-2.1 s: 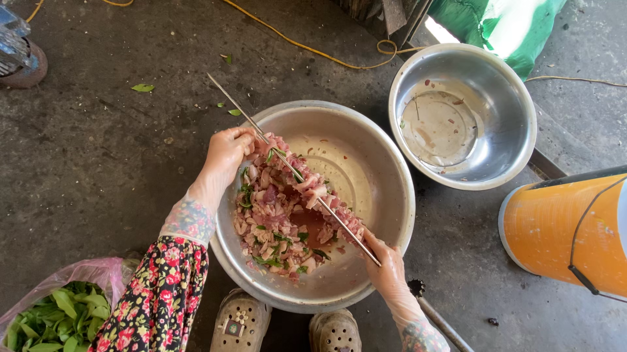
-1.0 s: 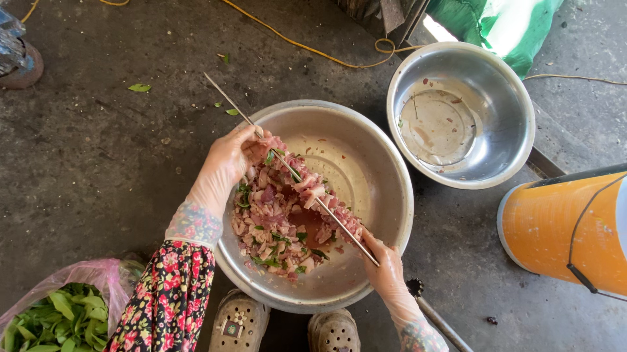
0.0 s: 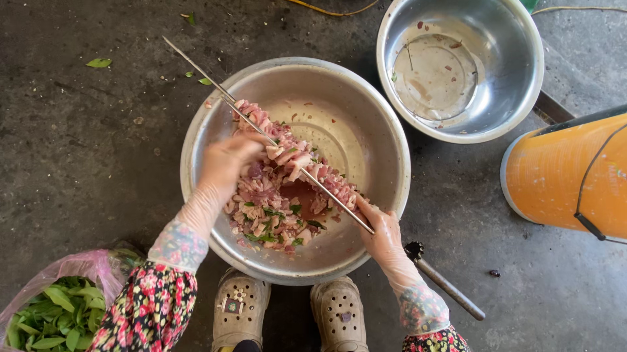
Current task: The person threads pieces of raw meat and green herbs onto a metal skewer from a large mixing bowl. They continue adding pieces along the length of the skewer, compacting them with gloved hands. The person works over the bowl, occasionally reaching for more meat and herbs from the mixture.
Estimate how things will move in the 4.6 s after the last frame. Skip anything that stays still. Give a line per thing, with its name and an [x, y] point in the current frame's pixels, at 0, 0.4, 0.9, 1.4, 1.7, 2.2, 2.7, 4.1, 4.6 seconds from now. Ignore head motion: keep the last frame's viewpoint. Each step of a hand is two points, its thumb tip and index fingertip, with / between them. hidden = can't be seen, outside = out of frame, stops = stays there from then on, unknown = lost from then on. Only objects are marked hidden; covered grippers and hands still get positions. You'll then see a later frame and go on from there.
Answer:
pink raw meat piece: hidden hidden [214, 100] [233, 97] [276, 136] hidden hidden hidden hidden
pink raw meat piece: hidden hidden hidden hidden hidden hidden [241, 147] [216, 90] [236, 107]
left hand: [257, 151]/[263, 146] [259, 172]/[256, 162] [208, 96]/[210, 89] [224, 99]/[235, 91] [269, 139]/[280, 133] [264, 190]/[266, 189] [234, 141]/[241, 137] [215, 88]/[221, 82] [233, 111]/[240, 99]

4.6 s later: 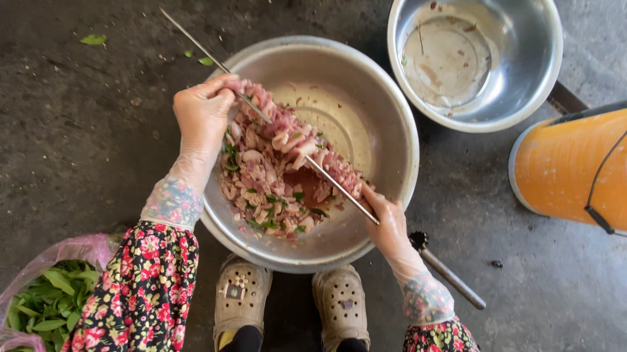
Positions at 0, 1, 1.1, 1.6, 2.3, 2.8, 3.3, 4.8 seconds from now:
dark green herb leaf: hidden hidden hidden [263, 159] [220, 72] [251, 103] [269, 123] [269, 123]
left hand: [235, 92]/[242, 79] [281, 182]/[283, 180] [283, 186]/[285, 183] [264, 163]/[258, 149] [223, 79]/[228, 65] [257, 112]/[265, 108] [254, 157]/[250, 144] [230, 73]/[240, 62]

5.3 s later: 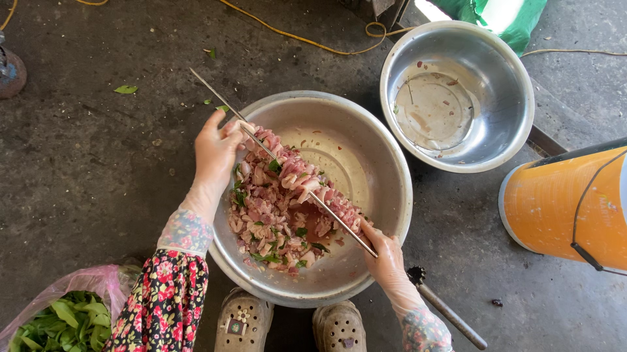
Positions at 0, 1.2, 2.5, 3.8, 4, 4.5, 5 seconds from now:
pale fatty meat piece: [238, 129] [262, 156] [238, 132] hidden hidden hidden hidden
pink raw meat piece: hidden hidden hidden hidden [255, 187] [232, 134] [237, 115]
left hand: [237, 130]/[230, 110] [272, 169]/[250, 137] [224, 122]/[236, 119] [253, 213]/[258, 210] [249, 183]/[254, 178] [227, 129]/[232, 124] [232, 116]/[237, 110]

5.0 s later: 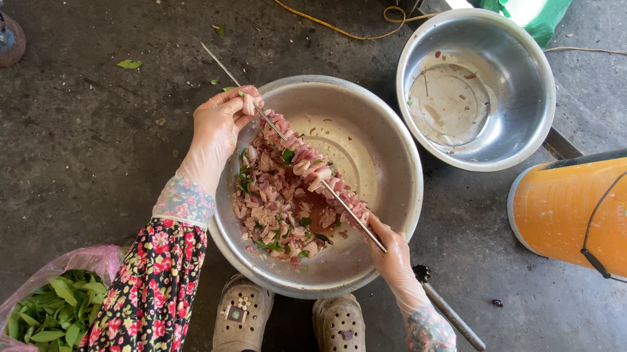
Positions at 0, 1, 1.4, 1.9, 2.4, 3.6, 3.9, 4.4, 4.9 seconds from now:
pink raw meat piece: hidden hidden hidden hidden hidden [250, 102] [260, 113] hidden hidden
left hand: [244, 98]/[249, 92] [263, 169]/[275, 144] [295, 240]/[295, 224] [274, 216]/[262, 193] [249, 235]/[250, 227] [253, 107]/[256, 104] [259, 114]/[266, 104] [246, 209]/[245, 206] [265, 173]/[270, 174]

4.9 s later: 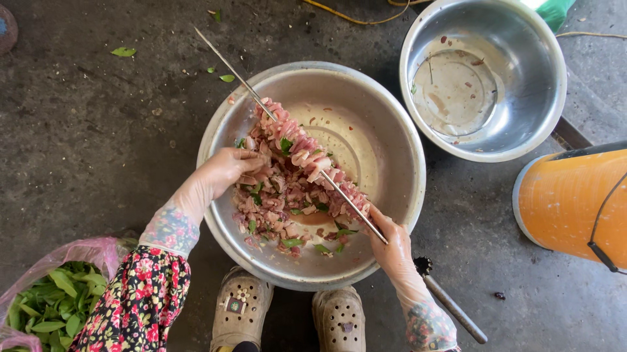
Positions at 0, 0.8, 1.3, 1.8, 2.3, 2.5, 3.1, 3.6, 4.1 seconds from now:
pink raw meat piece: [259, 160] [257, 96] hidden hidden hidden hidden hidden hidden hidden
pink raw meat piece: hidden hidden hidden hidden [272, 166] [254, 140] [244, 87] [230, 83] [251, 139]
left hand: [263, 161]/[269, 162] [251, 90]/[258, 85] [270, 137]/[281, 125] [283, 197]/[277, 197] [266, 162]/[272, 160] [246, 135]/[252, 133] [242, 89]/[243, 71] [234, 86]/[228, 74] [254, 130]/[253, 129]

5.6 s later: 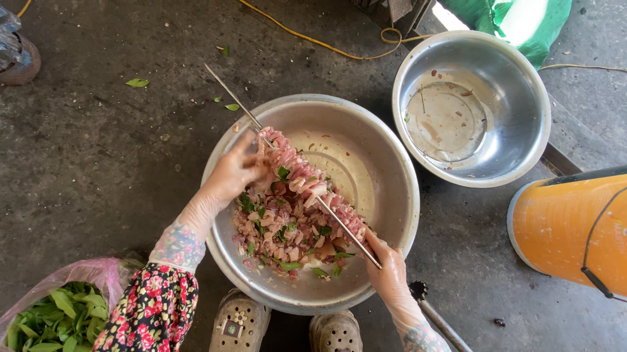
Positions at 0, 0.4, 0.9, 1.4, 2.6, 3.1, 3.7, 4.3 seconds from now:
pink raw meat piece: [261, 152] [248, 141] [260, 132] hidden hidden hidden hidden hidden
pale fatty meat piece: hidden hidden hidden hidden [263, 191] [266, 197] [262, 164] [258, 128]
left hand: [263, 162]/[250, 134] [241, 140]/[247, 138] [254, 129]/[262, 123] [259, 169]/[271, 154] [258, 186]/[264, 181] [262, 183]/[268, 183] [263, 206]/[265, 203] [255, 128]/[257, 119]

